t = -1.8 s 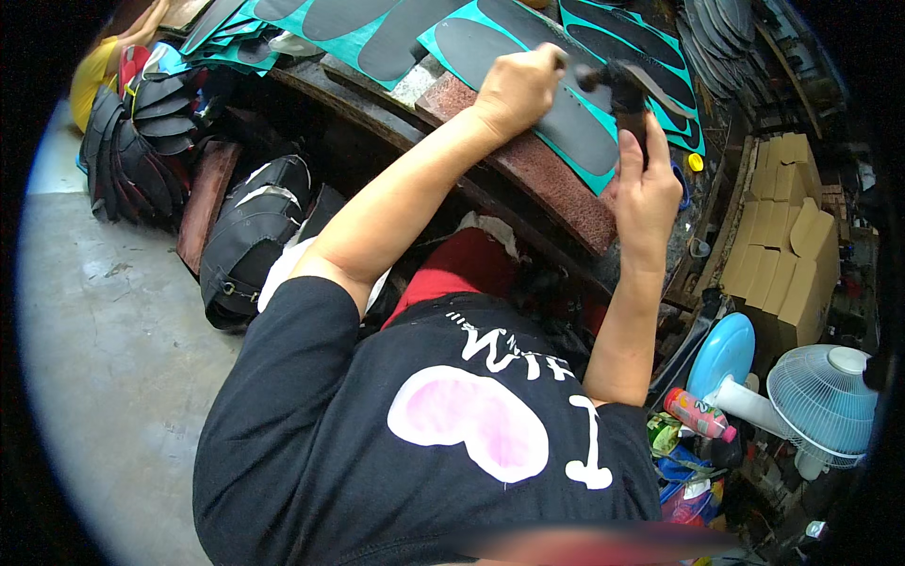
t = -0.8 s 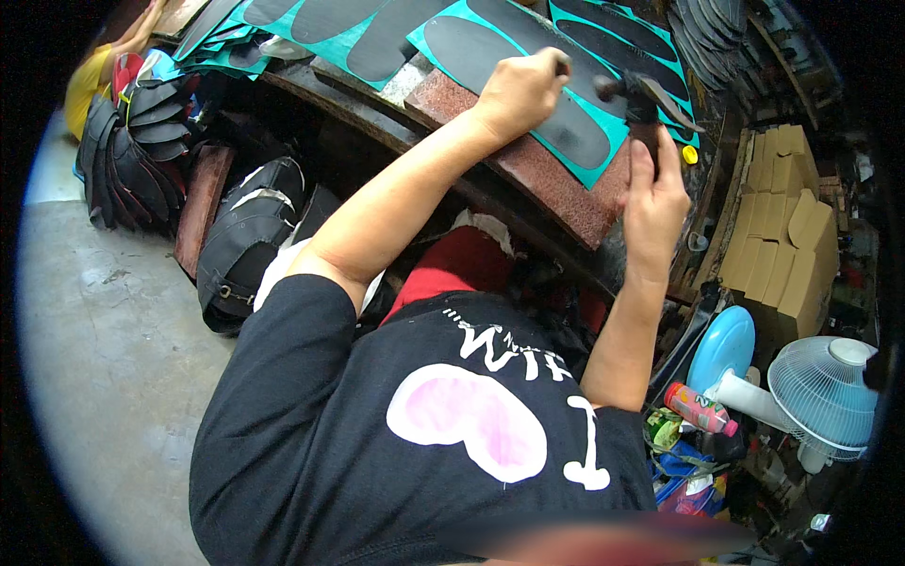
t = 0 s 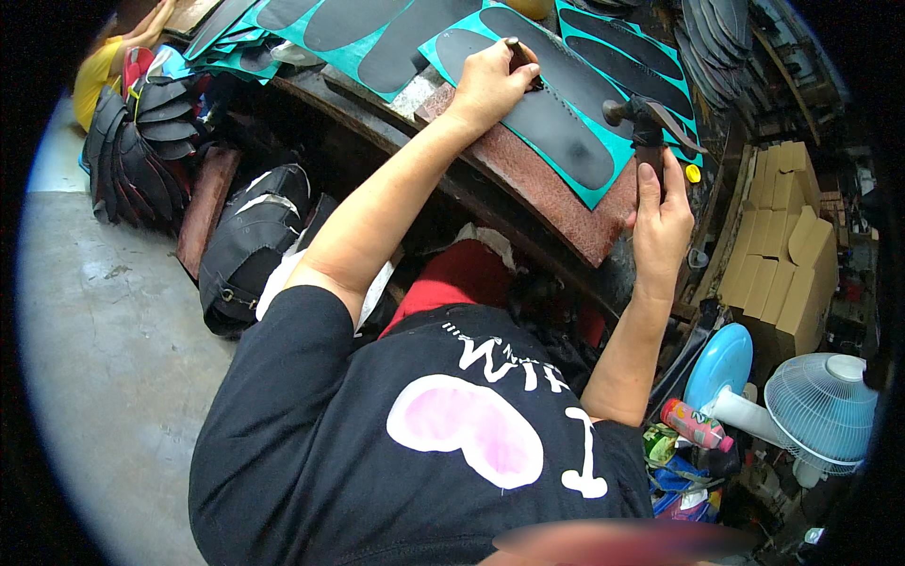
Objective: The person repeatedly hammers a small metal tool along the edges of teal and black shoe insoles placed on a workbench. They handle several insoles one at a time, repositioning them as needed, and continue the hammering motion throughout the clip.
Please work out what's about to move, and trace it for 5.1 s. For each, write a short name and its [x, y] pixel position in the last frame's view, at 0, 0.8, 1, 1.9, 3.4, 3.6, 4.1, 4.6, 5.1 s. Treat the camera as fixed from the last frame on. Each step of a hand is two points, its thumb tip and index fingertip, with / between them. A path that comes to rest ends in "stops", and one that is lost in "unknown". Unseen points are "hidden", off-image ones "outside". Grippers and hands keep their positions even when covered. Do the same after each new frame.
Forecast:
claw hammer: [646, 134] [696, 114] [630, 116] [725, 152] [641, 164] [639, 162] [625, 146] [631, 139] [738, 120]
small metal punch: [522, 59] [538, 64] [552, 72] [555, 77] [481, 15] [469, 31] [479, 18] [537, 71] [530, 64]
left hand: [536, 66]/[530, 63] [553, 80]/[548, 71] [558, 82]/[554, 71] [567, 96]/[563, 85] [490, 20]/[482, 18] [481, 38]/[478, 40] [488, 16]/[477, 23] [554, 81]/[549, 75] [545, 73]/[540, 68]
right hand: [644, 164]/[663, 148] [668, 160]/[685, 134] [625, 147]/[641, 131] [694, 196]/[728, 163] [638, 187]/[648, 181] [636, 187]/[650, 177] [627, 169]/[641, 153] [630, 168]/[649, 152] [716, 164]/[735, 129]

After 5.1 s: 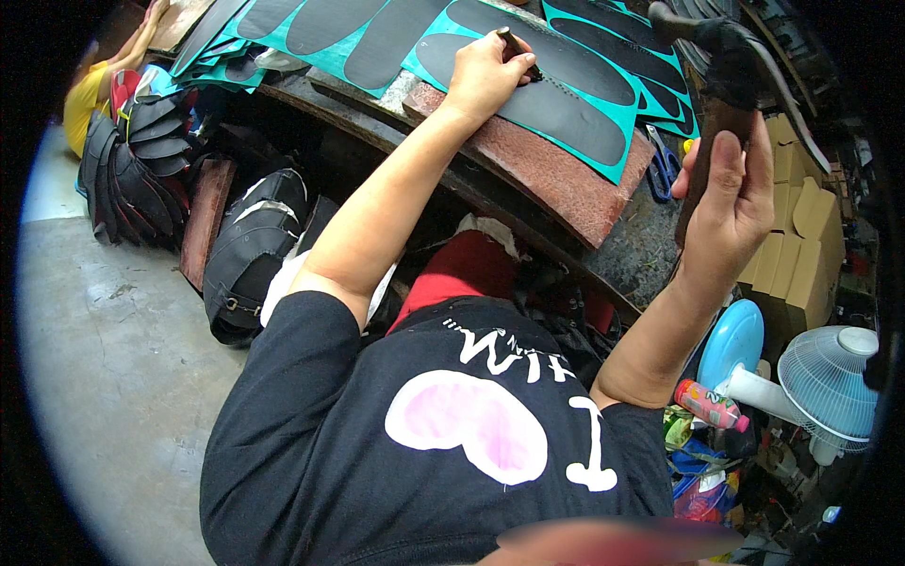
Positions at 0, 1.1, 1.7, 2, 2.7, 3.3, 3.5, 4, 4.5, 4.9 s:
claw hammer: [731, 88] [636, 105] [732, 112] [641, 115] [738, 112] [731, 112] [628, 107] [711, 106] [629, 140] [624, 177]
small metal punch: [516, 50] [555, 59] [540, 58] [557, 62] [529, 52] [542, 55] [566, 69] [526, 53] [520, 46] [445, 19]
left hand: [532, 57]/[526, 53] [563, 72]/[557, 59] [555, 71]/[550, 63] [564, 69]/[557, 61] [548, 68]/[542, 55] [558, 72]/[551, 62] [564, 78]/[558, 65] [542, 60]/[535, 57] [537, 52]/[532, 48] [462, 20]/[456, 20]
right hand: [712, 134]/[729, 98] [635, 135]/[653, 118] [717, 164]/[735, 129] [640, 147]/[658, 130] [702, 154]/[727, 121] [703, 154]/[724, 121] [625, 142]/[640, 128] [696, 153]/[710, 122] [625, 167]/[638, 150] [623, 207]/[638, 187]

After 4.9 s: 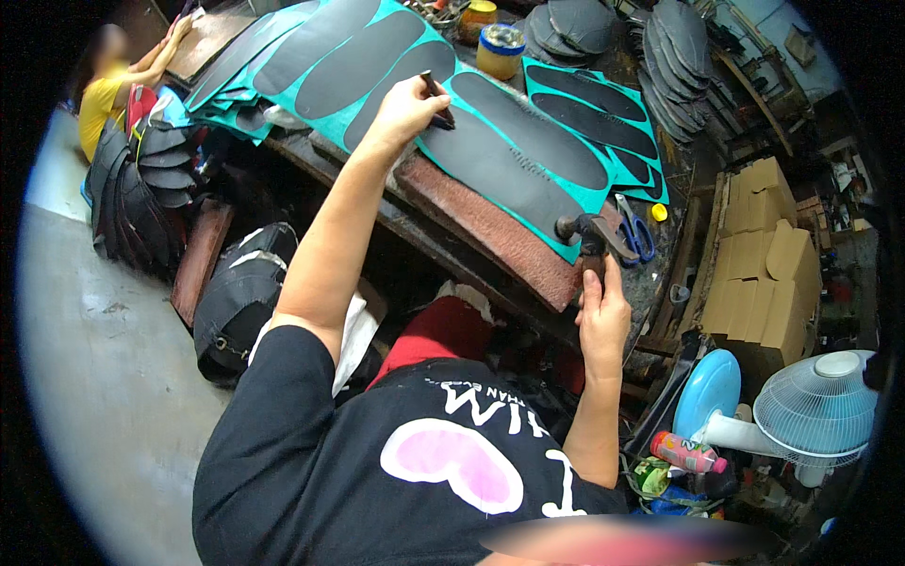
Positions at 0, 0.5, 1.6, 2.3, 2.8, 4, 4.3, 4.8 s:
claw hammer: [591, 245] [602, 251] [650, 264] [620, 243] [595, 256] [583, 132] [564, 117] [620, 79]
small metal punch: [436, 95] [519, 50] hidden [454, 102] [450, 90] [480, 102] [519, 105] [498, 103]
teal sheet with two black insoles: [518, 153] [561, 96] hidden [553, 112] stops
teal sheet with three black insoles: [351, 68] [351, 68] [475, 154] [493, 238] [476, 234] [478, 222] stops
left hand: [451, 97]/[446, 96] [531, 61]/[523, 59] outside [461, 129]/[453, 101] [453, 128]/[441, 97] [494, 110]/[488, 106] [515, 119]/[508, 113] [511, 115]/[506, 109]
right hand: [590, 273]/[605, 254] [597, 284]/[612, 264] [645, 282]/[629, 284] [603, 264]/[602, 258] [587, 289]/[589, 275] [587, 156]/[599, 134] [576, 129]/[591, 108] [602, 124]/[620, 95]

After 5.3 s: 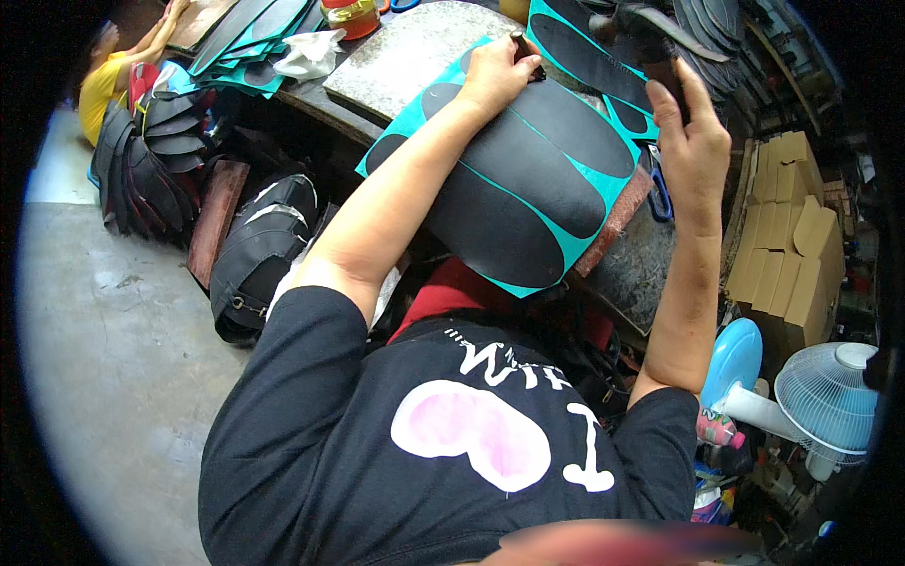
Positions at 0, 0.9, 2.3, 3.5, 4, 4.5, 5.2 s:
claw hammer: [656, 54] [646, 97] [628, 87] [658, 63] [657, 65] [672, 66] [627, 69]
small metal punch: [525, 51] [534, 55] [504, 45] [530, 49] [540, 53] [552, 57] [511, 43]
left hand: [538, 60]/[529, 55] [550, 61]/[546, 57] [519, 51]/[514, 49] [544, 60]/[542, 57] [552, 65]/[550, 55] [564, 71]/[562, 66] [526, 51]/[524, 52]
right hand: [650, 89]/[667, 64] [644, 116]/[663, 97] [631, 110]/[646, 89] [652, 99]/[668, 76] [654, 103]/[671, 80] [661, 106]/[679, 83] [630, 97]/[644, 77]

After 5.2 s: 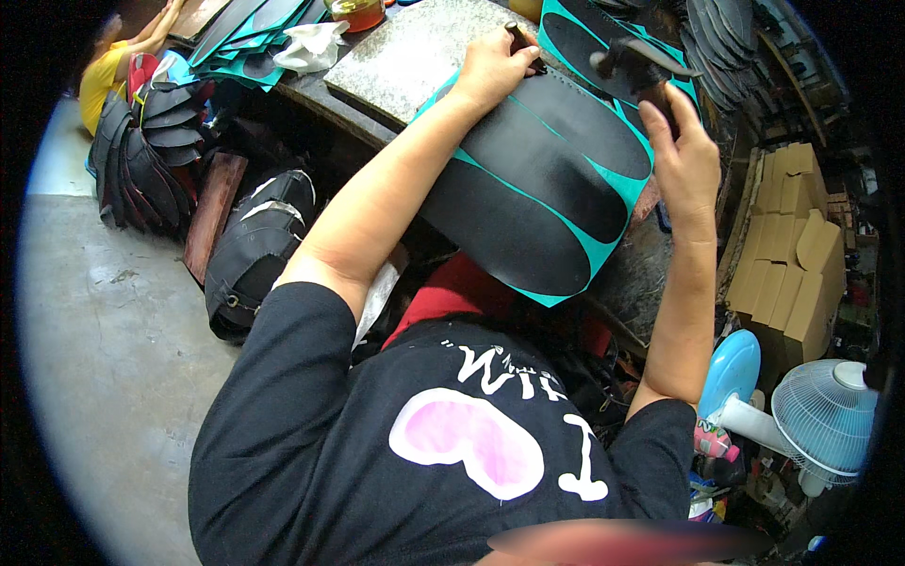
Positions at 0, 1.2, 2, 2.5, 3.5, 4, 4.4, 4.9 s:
claw hammer: [643, 76] [691, 64] [659, 95] [699, 56] [693, 70] [673, 88] [644, 89] [635, 86]
small metal punch: [522, 42] [550, 53] [520, 24] [543, 51] [567, 60] [539, 49] [578, 64] [573, 66]
left hand: [537, 51]/[535, 51] [564, 65]/[559, 59] [550, 42]/[546, 39] [557, 66]/[552, 56] [575, 77]/[570, 65] [551, 57]/[545, 55] [567, 67]/[562, 56] [571, 73]/[568, 65]
right hand: [645, 106]/[660, 85] [672, 108]/[690, 81] [657, 117]/[672, 104] [669, 101]/[685, 76] [669, 112]/[685, 89] [671, 117]/[688, 96] [642, 105]/[660, 87] [631, 109]/[649, 93]

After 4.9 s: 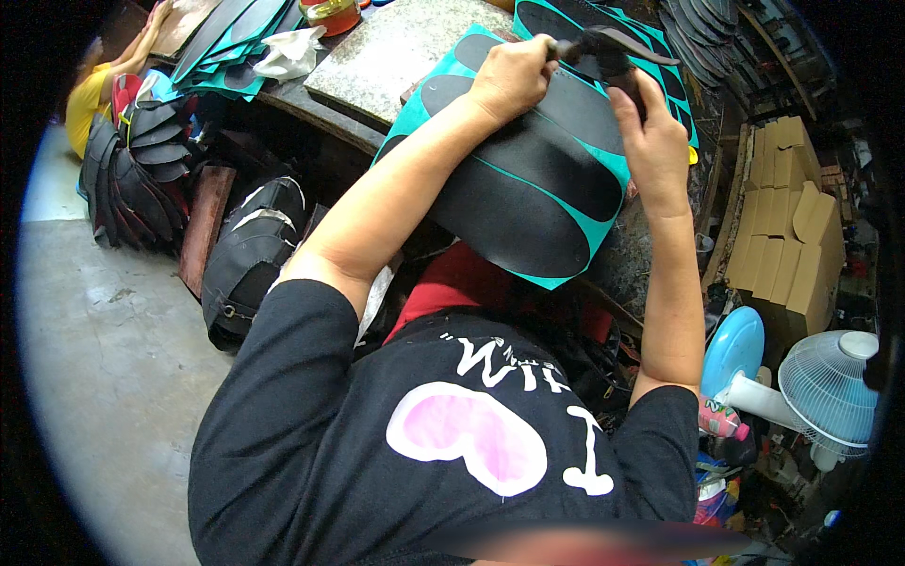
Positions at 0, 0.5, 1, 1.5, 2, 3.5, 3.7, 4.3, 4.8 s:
claw hammer: [614, 65] [710, 36] [648, 157] [647, 177] [622, 123] [603, 128] [602, 85] [600, 48] [599, 60]
small metal punch: [552, 51] [530, 38] [512, 27] [395, 103] [398, 42] [465, 49] [458, 49] [473, 48] [476, 50]
teal sheet with three black insoles: [516, 150] [516, 150] [516, 150] [513, 148] [487, 80] [467, 105] stops
left hand: [550, 58]/[546, 51] [545, 53]/[539, 45] [519, 23]/[516, 22] [413, 108]/[415, 110] [411, 44]/[407, 43] [479, 53]/[475, 49] [474, 50]/[471, 50] [485, 48]/[481, 46] [491, 49]/[487, 47]
right hand: [611, 88]/[629, 71] [676, 80]/[695, 45] [650, 181]/[666, 163] [641, 194]/[642, 182] [620, 146]/[622, 136] [609, 149]/[622, 127] [612, 116]/[618, 92] [605, 79]/[619, 52] [601, 88]/[616, 62]

